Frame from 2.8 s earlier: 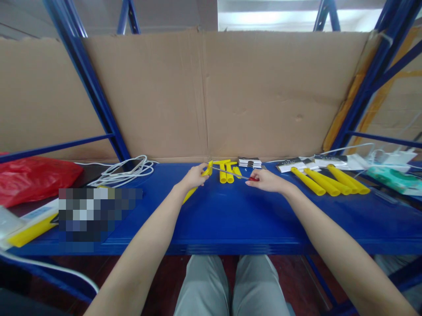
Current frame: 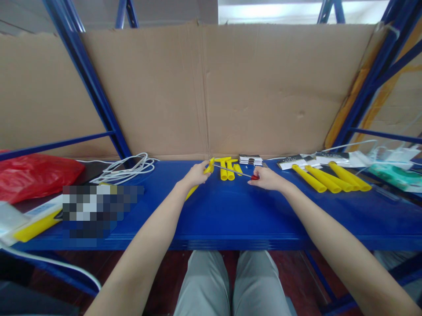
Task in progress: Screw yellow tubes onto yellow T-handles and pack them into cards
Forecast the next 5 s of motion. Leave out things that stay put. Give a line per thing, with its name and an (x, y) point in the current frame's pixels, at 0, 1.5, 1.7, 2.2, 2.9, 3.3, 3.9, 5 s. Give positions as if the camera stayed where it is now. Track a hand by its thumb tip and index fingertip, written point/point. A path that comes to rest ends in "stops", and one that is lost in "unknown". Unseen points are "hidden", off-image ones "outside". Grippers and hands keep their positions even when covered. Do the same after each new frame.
red-handled screwdriver: (247, 176) (247, 176) (247, 176) (248, 175) (246, 185) stops
yellow T-shaped scraper handle: (200, 178) (201, 177) (201, 178) (201, 178) (202, 178) (204, 177) (208, 174) (210, 173)
left hand: (209, 174)/(210, 164) (208, 173)/(210, 163) (208, 173)/(211, 163) (208, 173)/(210, 163) (209, 172)/(211, 163) (211, 171)/(214, 162) (214, 170)/(220, 159) (218, 170)/(223, 161)
right hand: (250, 181)/(255, 179) (249, 181)/(252, 179) (248, 178)/(253, 182) (250, 182)/(255, 178) (248, 188)/(248, 186) (234, 178)/(233, 175) (221, 163)/(220, 165) (223, 162)/(226, 163)

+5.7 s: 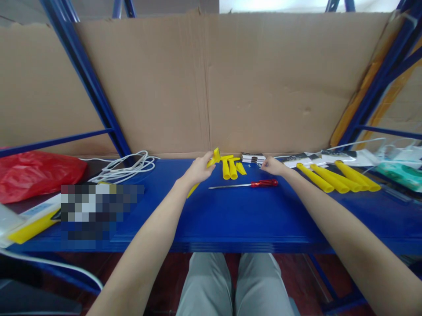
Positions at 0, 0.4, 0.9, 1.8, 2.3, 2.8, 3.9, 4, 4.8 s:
yellow T-shaped scraper handle: (205, 171) (204, 171) (205, 171) (249, 171) (247, 171) (245, 170) (206, 168) (208, 169) (210, 171)
left hand: (214, 166)/(216, 155) (213, 166)/(215, 156) (214, 165)/(216, 155) (254, 162)/(262, 164) unknown
right hand: (262, 167)/(262, 171) (262, 167)/(261, 171) (260, 167)/(261, 169) (270, 161)/(267, 162) (264, 161)/(263, 160) (263, 159)/(261, 157) (259, 171)/(248, 170) (258, 171)/(248, 170) (260, 166)/(253, 163)

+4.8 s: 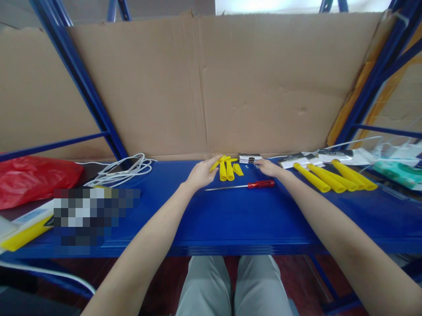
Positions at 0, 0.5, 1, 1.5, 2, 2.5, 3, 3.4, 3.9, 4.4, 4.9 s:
yellow T-shaped scraper handle: (207, 173) (209, 173) (209, 173) (210, 177) (218, 177) stops
thin metal scraper blade: hidden hidden hidden hidden (245, 173) (246, 169) (272, 163) (270, 166) (269, 167) (268, 168) hidden
left hand: (216, 168)/(222, 156) (218, 169)/(224, 158) (218, 170)/(224, 157) (219, 175)/(231, 168) (227, 177)/(239, 171) (227, 174)/(237, 167) (224, 174)/(235, 166) (225, 173)/(234, 166) (227, 174)/(236, 167) (227, 175)/(237, 167) (225, 174)/(234, 165)
right hand: (258, 166)/(251, 164) (258, 166)/(251, 164) (259, 166)/(253, 166) (261, 166)/(255, 167) (248, 162)/(247, 168) (243, 168)/(244, 170) (272, 161)/(272, 167) (268, 163)/(271, 169) (266, 164)/(269, 169) (267, 164)/(269, 170) (251, 156)/(245, 152)

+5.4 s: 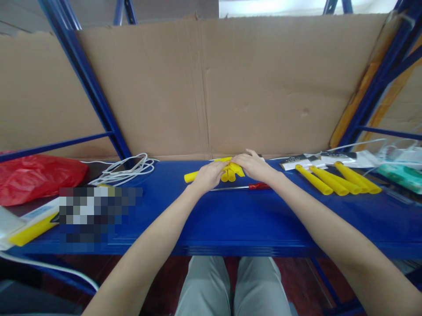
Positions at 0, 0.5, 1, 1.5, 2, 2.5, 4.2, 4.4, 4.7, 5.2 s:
yellow T-shaped scraper handle: (212, 172) (198, 175) (195, 174) (196, 175) (209, 175) (227, 160) (216, 169) stops
yellow T-shaped scraper handle: (313, 178) (313, 178) (313, 178) (313, 178) (313, 178) (313, 178) (313, 178) (313, 178) (307, 177) (285, 164)
black and white card sleeve: (295, 162) (295, 162) (295, 162) (295, 162) (295, 162) (295, 162) (295, 162) (295, 162) (291, 162) (275, 143)
left hand: (222, 172)/(228, 163) (211, 169)/(213, 161) (210, 169)/(211, 162) (209, 169)/(211, 161) (223, 173)/(227, 165) (222, 168)/(223, 159) (215, 176)/(219, 170) (216, 176)/(219, 169) (216, 176)/(220, 170) (218, 170)/(221, 159)
right hand: (240, 164)/(229, 164) (244, 164)/(242, 158) (243, 170)/(240, 167) (241, 170)/(241, 169) (231, 167)/(235, 172) (254, 149)/(255, 153) (281, 154)/(278, 154) (296, 162)/(299, 159) (298, 172)/(301, 169) (275, 155)/(278, 153)

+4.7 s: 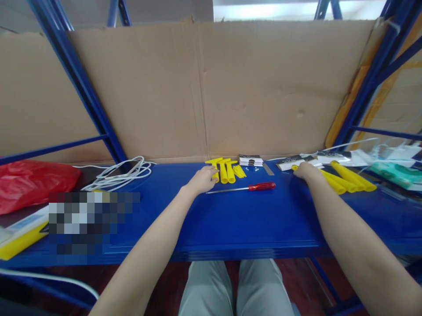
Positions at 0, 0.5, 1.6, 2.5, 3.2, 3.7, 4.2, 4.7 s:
yellow T-shaped scraper handle: (306, 176) (287, 164) (248, 182) (244, 183) (219, 160) (204, 166) hidden hidden
black and white card sleeve: (291, 162) (275, 144) (228, 156) (226, 154) (230, 155) (219, 166) (215, 170) (215, 176)
left hand: (215, 178)/(219, 172) (217, 172)/(220, 160) (233, 177)/(235, 168) (229, 161)/(232, 157) (191, 146)/(204, 149) (209, 155)/(196, 149) unknown
right hand: (295, 172)/(298, 168) (273, 156)/(276, 153) (231, 171)/(228, 165) (238, 156)/(240, 157) (241, 150)/(243, 157) (231, 165)/(236, 167) (228, 169)/(231, 169) (228, 170)/(230, 170)

